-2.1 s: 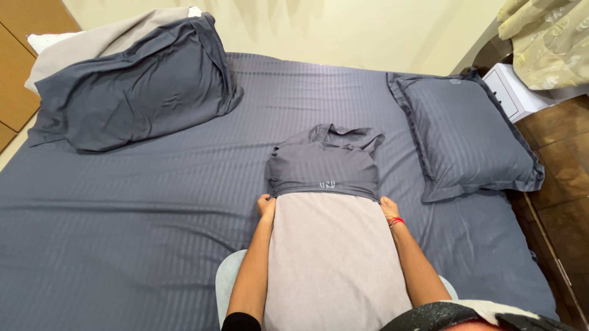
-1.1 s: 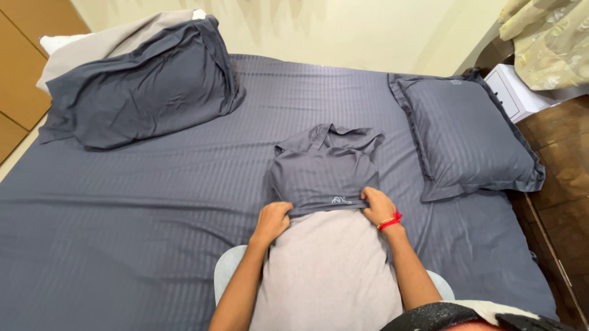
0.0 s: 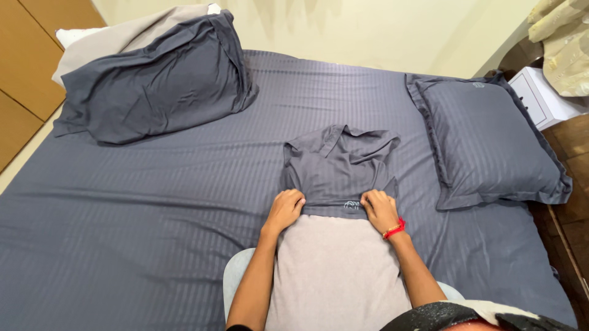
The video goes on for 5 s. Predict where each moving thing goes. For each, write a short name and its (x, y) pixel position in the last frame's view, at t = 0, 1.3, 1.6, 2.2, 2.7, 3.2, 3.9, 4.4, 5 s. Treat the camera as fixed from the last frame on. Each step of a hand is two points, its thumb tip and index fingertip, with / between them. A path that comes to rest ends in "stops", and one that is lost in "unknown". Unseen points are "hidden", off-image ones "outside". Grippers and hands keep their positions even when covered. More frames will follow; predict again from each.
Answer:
dark grey striped pillowcase: (339, 175) (341, 174) (341, 171) (344, 175) (340, 177) (342, 180) (346, 176) (357, 185) (347, 180)
left hand: (304, 201)/(302, 200) (299, 196)/(300, 195) (293, 194)/(295, 187) (292, 192)/(292, 191) (286, 180)/(282, 181) (285, 197)/(283, 198) (311, 186)/(311, 186) (307, 182)/(307, 183) (309, 190)/(307, 183)
right hand: (361, 202)/(363, 201) (371, 205)/(375, 205) (386, 203)/(386, 196) (392, 195)/(398, 189) (395, 191)/(396, 190) (398, 216)/(397, 219) (397, 178)/(398, 182) (432, 204)/(432, 208) (387, 202)/(387, 201)

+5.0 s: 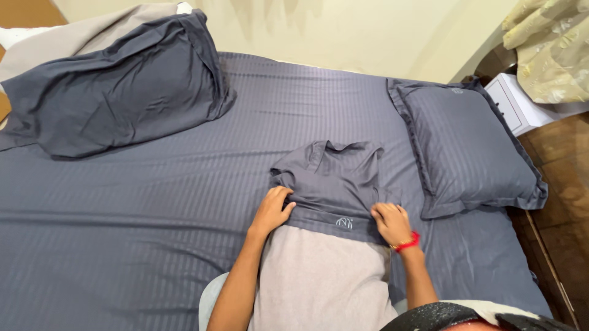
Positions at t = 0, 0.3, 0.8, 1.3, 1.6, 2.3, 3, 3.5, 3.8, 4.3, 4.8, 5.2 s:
left hand: (293, 204)/(291, 196) (289, 199)/(286, 200) (303, 209)/(297, 199) (287, 184)/(277, 184) (283, 187)/(274, 196) (271, 195)/(268, 189) (337, 219)/(335, 216) (281, 212)/(287, 205) (269, 216)/(272, 209) (294, 221)/(294, 208) (295, 208)/(294, 208) (300, 208)/(296, 200)
right hand: (372, 212)/(373, 211) (375, 208)/(376, 209) (374, 214)/(376, 208) (384, 191)/(389, 191) (394, 197)/(393, 202) (383, 227)/(384, 227) (378, 225)/(378, 220) (370, 220)/(371, 217) (373, 218)/(380, 219) (361, 212)/(362, 203) (352, 211)/(352, 208) (346, 213)/(347, 212)

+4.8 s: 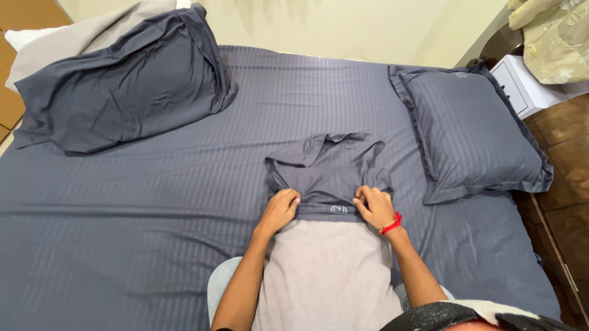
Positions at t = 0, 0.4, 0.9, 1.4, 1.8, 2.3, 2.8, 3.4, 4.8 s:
dark grey striped pillowcase: (329, 180) (329, 181) (328, 186) (327, 185) (330, 186) (331, 187) (336, 187) (296, 168) (325, 166)
light beige pillow: (329, 268) (331, 272) (331, 275) (328, 273) (333, 273) (332, 271) (339, 264) (324, 245) (320, 249)
left hand: (298, 198)/(298, 199) (304, 199)/(300, 191) (302, 198)/(299, 196) (300, 204)/(297, 202) (303, 197)/(302, 194) (303, 193)/(297, 193) (346, 182)/(339, 172) (300, 150)/(292, 146) (285, 180)/(277, 161)
right hand: (355, 201)/(356, 199) (350, 203)/(350, 202) (344, 207)/(346, 207) (344, 203)/(345, 194) (362, 201)/(363, 194) (387, 198)/(389, 196) (391, 184)/(395, 188) (379, 176)/(380, 169) (372, 203)/(375, 196)

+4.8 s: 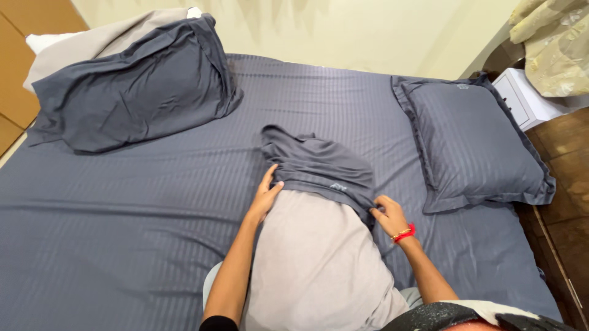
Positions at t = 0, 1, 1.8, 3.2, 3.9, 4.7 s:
dark grey striped pillowcase: (322, 171) (313, 177) (310, 179) (308, 177) (305, 176) (314, 179)
left hand: (282, 184)/(276, 166) (269, 208)/(270, 204) (277, 208)/(276, 199) (282, 203)/(278, 191) (279, 204)/(275, 202) (282, 167)/(273, 154)
right hand: (369, 208)/(371, 202) (319, 211)/(323, 202) (323, 203)/(323, 202) (334, 197)/(333, 196) (346, 202)/(347, 197) (337, 185)/(341, 182)

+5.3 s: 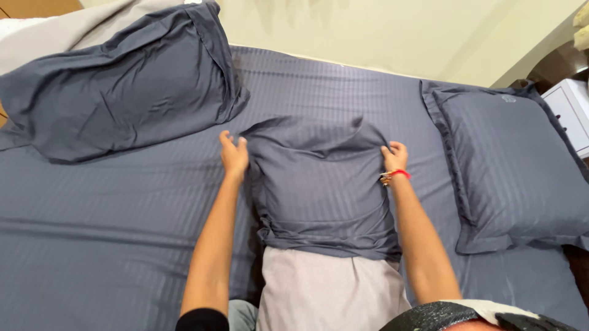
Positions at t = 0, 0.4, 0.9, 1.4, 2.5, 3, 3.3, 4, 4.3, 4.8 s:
dark grey striped pillowcase: (322, 188) (317, 185) (320, 194) (323, 199) (321, 202) (322, 202) (319, 200) (325, 208) (321, 206) (320, 204)
light beige pillow: (331, 285) (330, 291) (331, 293) (333, 297) (332, 306) (332, 308) (334, 305) (333, 314) (332, 311) (332, 305)
left hand: (241, 138)/(230, 133) (289, 214)/(287, 212) (290, 229)/(291, 227) (296, 227)/(292, 218) (300, 231)/(299, 224) (301, 228)/(296, 223) (301, 224)/(299, 222) (309, 239)/(309, 236) (292, 217)/(290, 214) (279, 208)/(280, 206)
right hand: (380, 142)/(389, 138) (354, 224)/(353, 214) (354, 229)/(356, 224) (345, 227)/(346, 226) (348, 234)/(351, 231) (353, 228)/(355, 228) (360, 232)/(363, 224) (346, 227)/(348, 223) (345, 231)/(348, 230) (351, 226)/(353, 222)

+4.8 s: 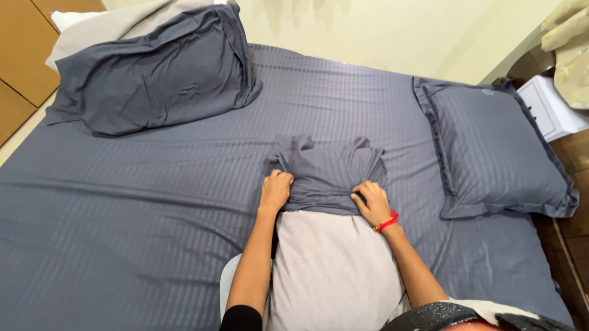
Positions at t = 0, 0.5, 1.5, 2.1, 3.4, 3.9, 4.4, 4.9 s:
dark grey striped pillowcase: (327, 177) (327, 178) (333, 180) stops
left hand: (291, 179)/(292, 179) (290, 187)/(287, 189) (317, 200)/(314, 200) (317, 203)/(315, 201) (326, 194)/(324, 193) (324, 192)/(322, 190) (320, 188)/(319, 185) (320, 189)/(319, 184)
right hand: (352, 195)/(355, 193) (355, 192)/(356, 193) (376, 191)/(381, 182) (376, 197)/(379, 192) (373, 193)/(374, 190) (382, 196)/(387, 187) (384, 202)/(385, 205) (383, 191)/(386, 193)

